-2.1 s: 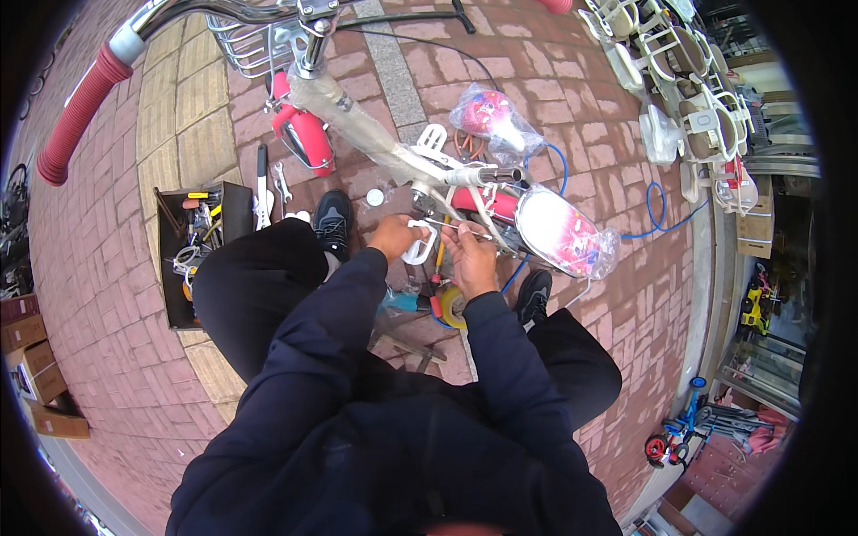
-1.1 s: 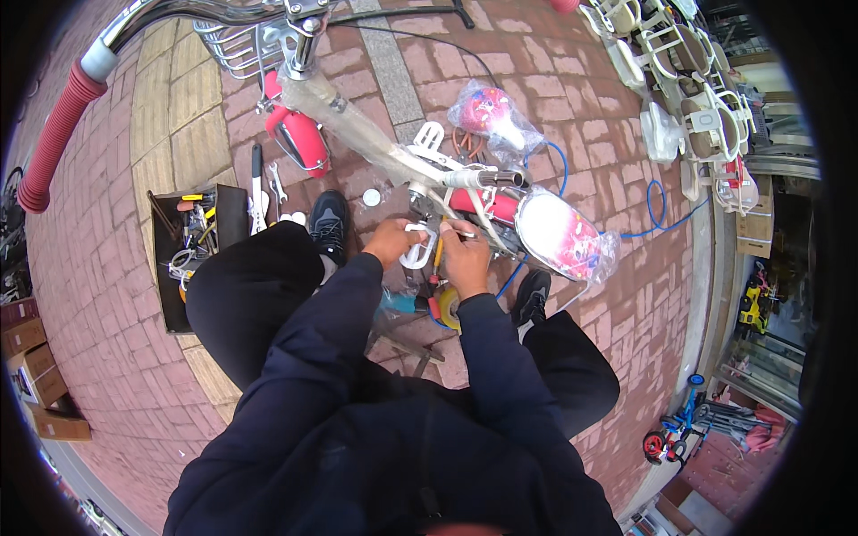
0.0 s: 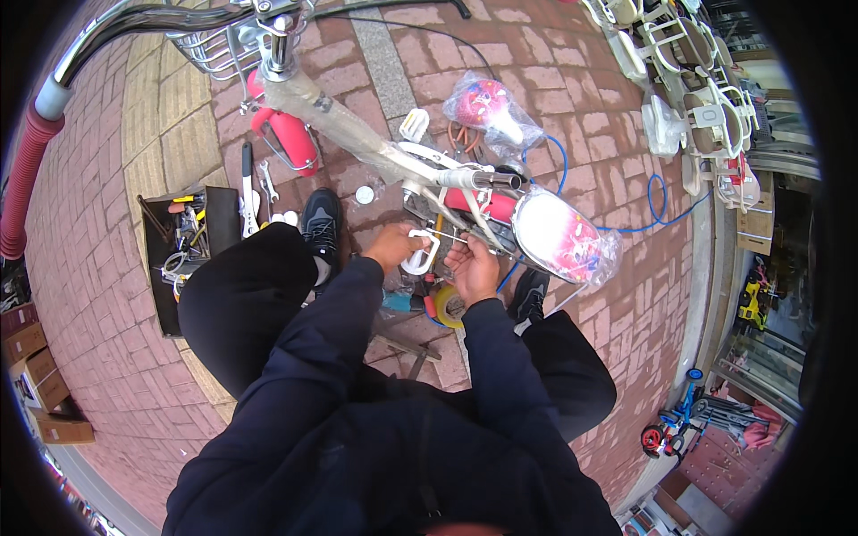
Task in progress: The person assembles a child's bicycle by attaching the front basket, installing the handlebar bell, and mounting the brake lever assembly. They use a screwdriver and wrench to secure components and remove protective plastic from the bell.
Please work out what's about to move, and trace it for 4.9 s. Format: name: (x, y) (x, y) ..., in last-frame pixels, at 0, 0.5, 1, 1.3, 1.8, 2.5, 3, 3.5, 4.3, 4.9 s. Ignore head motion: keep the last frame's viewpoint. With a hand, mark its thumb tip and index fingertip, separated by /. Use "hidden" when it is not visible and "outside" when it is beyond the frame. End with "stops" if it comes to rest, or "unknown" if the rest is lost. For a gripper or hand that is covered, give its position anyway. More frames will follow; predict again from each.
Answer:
white bicycle pedal: (420, 252) (401, 244) (375, 236) (404, 243) (412, 252) (356, 223) (366, 227) (389, 236) (381, 237) (382, 240)
small metal wrench: (453, 239) (424, 233) (417, 220) (417, 228) (431, 229) (385, 211) hidden hidden (412, 228) (410, 234)
pink and white child's bicycle: (393, 158) (394, 165) (391, 156) (390, 163) (385, 161) (379, 159) (380, 161) (384, 165) (401, 172) (400, 175)
left hand: (428, 241)/(429, 241) (406, 234)/(397, 235) (384, 225)/(386, 227) (404, 237)/(400, 238) (410, 244)/(406, 245) (360, 215)/(361, 220) (369, 220)/(363, 223) (391, 232)/(382, 232) (388, 235)/(373, 234) (388, 238)/(374, 234)
right hand: (469, 237)/(460, 235) (423, 235)/(426, 230) (420, 227)/(422, 222) (418, 239)/(423, 238) (429, 238)/(430, 237) (392, 223)/(395, 216) (387, 223)/(392, 221) (404, 230)/(410, 233) (414, 230)/(422, 244) (416, 241)/(430, 250)

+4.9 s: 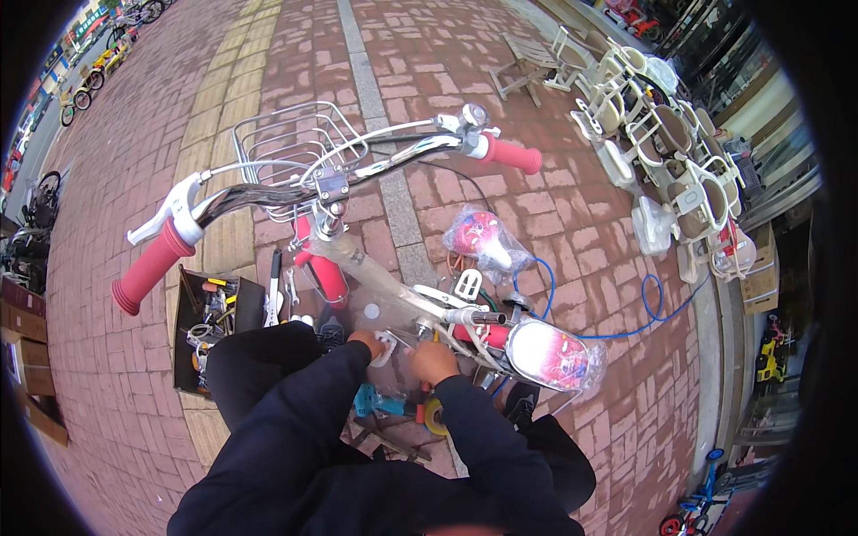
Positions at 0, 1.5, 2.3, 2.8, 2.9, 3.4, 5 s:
white bicycle pedal: (383, 350) (414, 360) (418, 362) (420, 363) (421, 362) (417, 358) hidden
small metal wrench: (405, 344) (433, 355) (439, 346) (442, 341) (441, 341) (428, 351) hidden
left hand: (389, 348)/(377, 345) (423, 356)/(410, 356) (427, 361)/(421, 358) (431, 360)/(421, 362) (430, 359)/(423, 362) (426, 358)/(417, 356) (425, 346)/(417, 338)
right hand: (409, 350)/(423, 359) (429, 358)/(432, 357) (359, 307)/(372, 319) (454, 326)/(442, 344) (451, 330)/(441, 347) (436, 351)/(433, 363) (399, 339)/(410, 350)

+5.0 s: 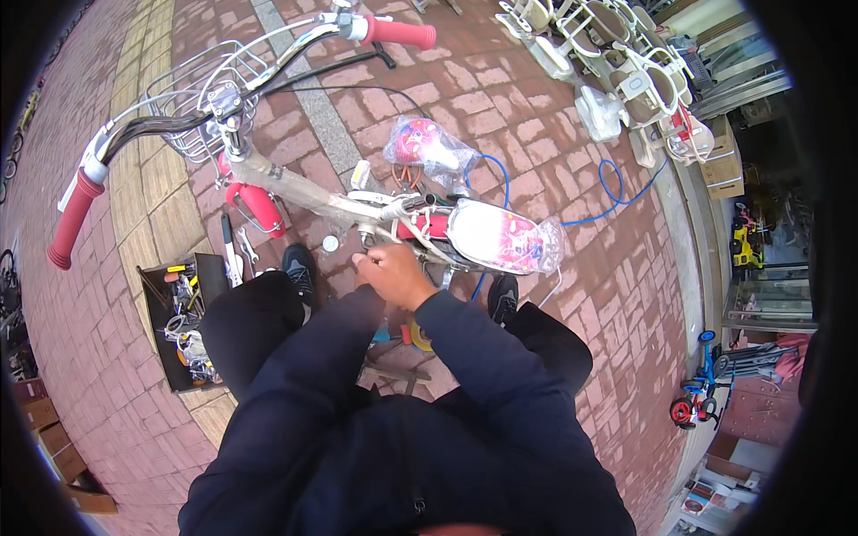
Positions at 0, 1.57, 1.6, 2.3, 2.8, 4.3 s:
small metal wrench: hidden (512, 134) (524, 132) (611, 338) (516, 345) hidden
pink and white bicycle saddle: (422, 145) (443, 94) (446, 88) (430, 250) (446, 221) (428, 269)
clear bubble wrap bag: (430, 151) (463, 95) (470, 92) (503, 262) (482, 236) (424, 265)
left hand: (390, 263)/(381, 258) (421, 188)/(386, 156) (416, 174)/(375, 146) (403, 216)/(416, 203) (390, 209)/(395, 169) (318, 172)/(328, 171)
right hand: (359, 258)/(374, 267) (505, 78)/(506, 84) (525, 71)/(526, 78) (630, 263)/(613, 255) (568, 268)/(540, 252) (501, 301)/(474, 273)

